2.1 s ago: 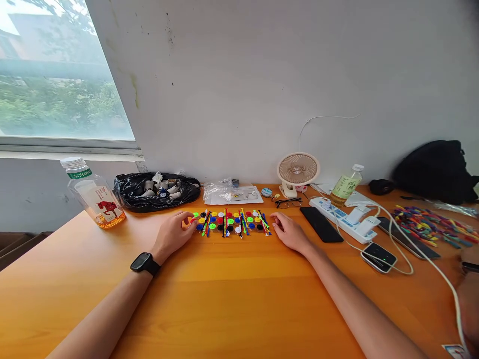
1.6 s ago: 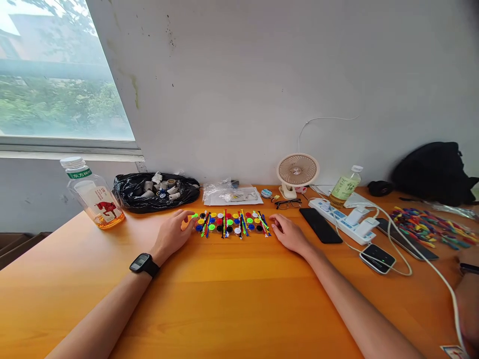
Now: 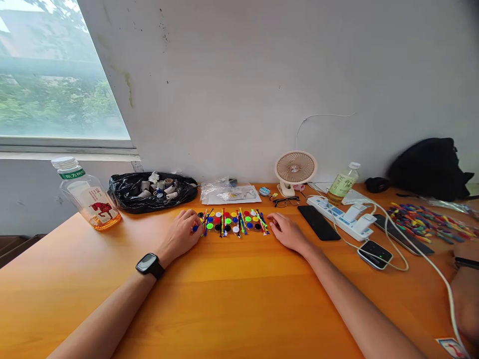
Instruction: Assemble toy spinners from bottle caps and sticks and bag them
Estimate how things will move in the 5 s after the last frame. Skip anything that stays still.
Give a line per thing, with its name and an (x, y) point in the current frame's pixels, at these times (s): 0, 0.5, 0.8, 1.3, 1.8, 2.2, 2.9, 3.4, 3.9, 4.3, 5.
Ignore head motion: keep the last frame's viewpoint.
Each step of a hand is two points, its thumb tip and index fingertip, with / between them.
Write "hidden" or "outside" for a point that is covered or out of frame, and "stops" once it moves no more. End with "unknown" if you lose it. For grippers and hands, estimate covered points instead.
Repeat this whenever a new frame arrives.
black arrow stick: (201, 222) (198, 203) (199, 205) (206, 207) (206, 207) (205, 206) (205, 207) (220, 237) (246, 256) stops
left hand: (201, 225)/(201, 228) (189, 215)/(197, 215) (198, 217)/(202, 210) (204, 221)/(206, 214) (204, 221)/(206, 214) (204, 222)/(207, 214) (203, 221)/(205, 212) (216, 234)/(215, 237) (227, 247)/(229, 247) (204, 225)/(207, 212) (204, 221)/(206, 213)
right hand: (272, 222)/(267, 220) (272, 222)/(267, 219) (272, 222)/(266, 219) (272, 222)/(266, 219) (272, 222)/(266, 219) (271, 223)/(266, 219) (272, 223)/(266, 219) (273, 223)/(267, 219) (273, 223)/(266, 220) (273, 223)/(266, 220) (277, 213)/(271, 208)

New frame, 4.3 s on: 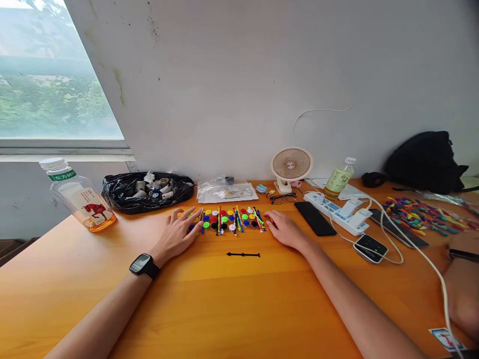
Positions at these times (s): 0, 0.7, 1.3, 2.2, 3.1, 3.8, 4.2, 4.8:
black arrow stick: (243, 254) (243, 254) (243, 254) (232, 241) (236, 248) (237, 248) (233, 252) (233, 252)
black cap: hidden (271, 204) (257, 220) (232, 250) stops
left hand: (200, 224)/(203, 211) (200, 220)/(202, 211) (196, 217)/(198, 206) (226, 245)/(229, 234) (228, 254)/(239, 252) (233, 261)/(237, 254) (221, 243)/(230, 230) (219, 236)/(227, 231)
right hand: (269, 220)/(263, 218) (273, 210)/(267, 205) (245, 243)/(246, 242) (237, 243)/(233, 239) (243, 249)/(240, 255) (243, 232)/(242, 229) (244, 223)/(247, 231) (242, 229)/(245, 235)

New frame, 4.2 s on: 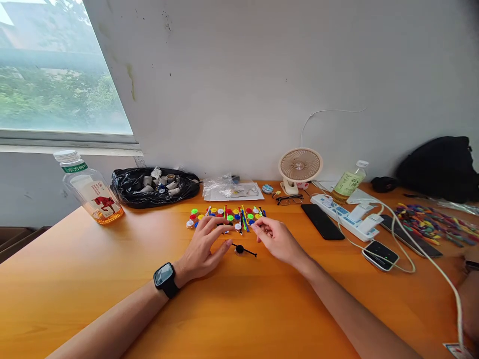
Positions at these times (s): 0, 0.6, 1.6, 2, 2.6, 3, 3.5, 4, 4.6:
black arrow stick: (241, 249) (241, 249) (241, 249) (241, 249) (238, 250) (240, 251) (239, 253) (239, 253) (272, 247)
black cap: (239, 249) (239, 249) (239, 249) (239, 249) (240, 251) (240, 252) (240, 252) (240, 253) (273, 249)
green cap: (195, 211) (195, 211) (195, 211) (194, 210) (194, 207) (214, 237) (214, 247) (212, 253) (234, 250)
left hand: (228, 241)/(237, 229) (226, 235)/(234, 230) (192, 210)/(195, 206) (192, 212)/(200, 214) (196, 209)/(197, 199) (215, 243)/(222, 240) (211, 254)/(222, 254) (210, 258)/(217, 259) (232, 248)/(237, 243)
right hand: (251, 223)/(253, 231) (249, 228)/(251, 234) (247, 244)/(243, 248) (247, 246)/(243, 249) (246, 249)/(241, 252) (244, 256)/(236, 255) (244, 258)/(237, 255) (244, 257)/(240, 258) (272, 247)/(274, 250)

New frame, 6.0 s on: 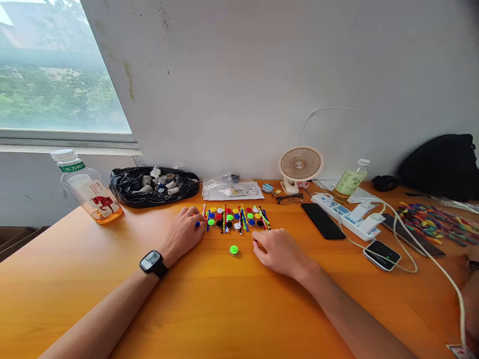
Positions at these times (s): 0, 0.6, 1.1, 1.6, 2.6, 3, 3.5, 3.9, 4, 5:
green arrow stick: hidden (204, 212) (232, 232) (236, 247) (240, 245) (242, 246) (236, 245) stops
red cap: (191, 216) (191, 216) (191, 216) (191, 216) (191, 216) (191, 216) (191, 216) (191, 216) (193, 219) (205, 240)
left hand: (204, 221)/(206, 224) (204, 218)/(203, 221) (225, 233)/(228, 235) (235, 251)/(239, 249) (234, 253)/(236, 252) (236, 254)/(242, 245) (210, 219)/(216, 216) (186, 208)/(188, 207) (192, 213)/(192, 211) (211, 245)/(211, 249)
right hand: (259, 242)/(263, 249) (256, 243)/(263, 251) (248, 241)/(245, 236) (241, 246)/(239, 249) (247, 244)/(243, 246) (249, 233)/(248, 227) (248, 228)/(250, 238) (248, 236)/(250, 243) (248, 238)/(248, 245) (251, 233)/(250, 239)

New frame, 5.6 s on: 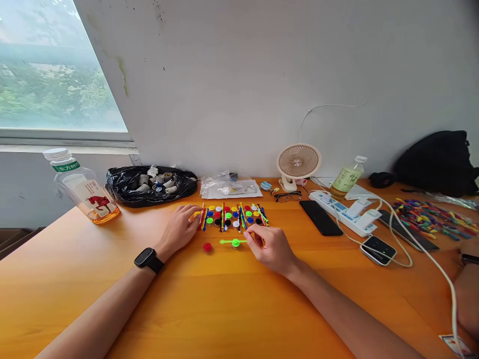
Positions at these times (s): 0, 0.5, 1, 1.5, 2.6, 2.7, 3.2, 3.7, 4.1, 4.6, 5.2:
green cap: (236, 242) (236, 242) (236, 242) (235, 245) hidden hidden hidden (286, 248) (286, 248) (286, 248) hidden
green arrow stick: (234, 242) (234, 242) (234, 242) (229, 248) (260, 243) (264, 244) (288, 250) stops
red cap: (207, 247) (207, 247) (207, 247) (207, 247) (209, 249) (213, 248) (236, 244) stops
red arrow stick: hidden hidden hidden hidden (221, 239) (228, 239) (238, 238) (239, 242) (240, 243) (235, 244) (235, 244)
left hand: (200, 215)/(204, 212) (201, 216)/(203, 217) (201, 219)/(203, 220) (200, 215)/(201, 218) (210, 251)/(208, 250) (220, 249)/(218, 250) (235, 247)/(235, 243) (236, 246)/(241, 242) (235, 249)/(239, 250) (227, 239)/(235, 227) (185, 205)/(187, 207)
right hand: (247, 234)/(248, 240) (246, 235)/(247, 242) (246, 235)/(247, 242) (240, 251)/(230, 247) (260, 238)/(273, 244) (254, 233)/(261, 239) (245, 237)/(244, 242) (244, 243)/(243, 246) (244, 243)/(243, 248) (240, 234)/(240, 234) (247, 229)/(248, 233)

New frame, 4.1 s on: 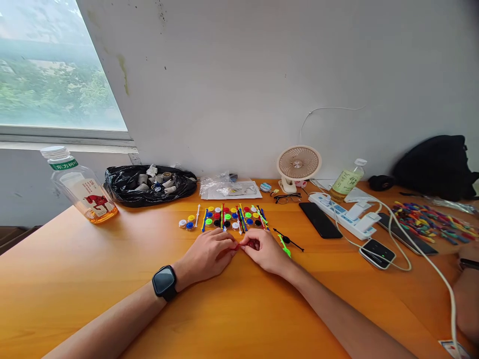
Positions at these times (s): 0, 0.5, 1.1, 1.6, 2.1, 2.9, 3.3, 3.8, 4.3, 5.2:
red arrow stick: (239, 245) (234, 246) (234, 246) (234, 246) (234, 246) (234, 246) (234, 246) (234, 246) (234, 246) (229, 248)
white arrow stick: (198, 214) (198, 214) (198, 214) (198, 214) (198, 214) (198, 214) (198, 214) (199, 215) (190, 207) (204, 240)
left hand: (233, 250)/(238, 252) (226, 240)/(235, 229) (184, 205)/(186, 207) (196, 213)/(194, 213) (198, 212)/(188, 210) (199, 216)/(203, 212) (201, 218)/(202, 216) (199, 218)/(199, 219) (189, 210)/(191, 208) (193, 249)/(189, 242)
right hand: (243, 245)/(242, 250) (239, 236)/(239, 236) (246, 231)/(247, 235) (244, 234)/(246, 240) (244, 236)/(246, 242) (244, 236)/(247, 242) (244, 236)/(246, 244) (242, 237)/(246, 246) (242, 237)/(247, 247) (236, 256)/(230, 251)

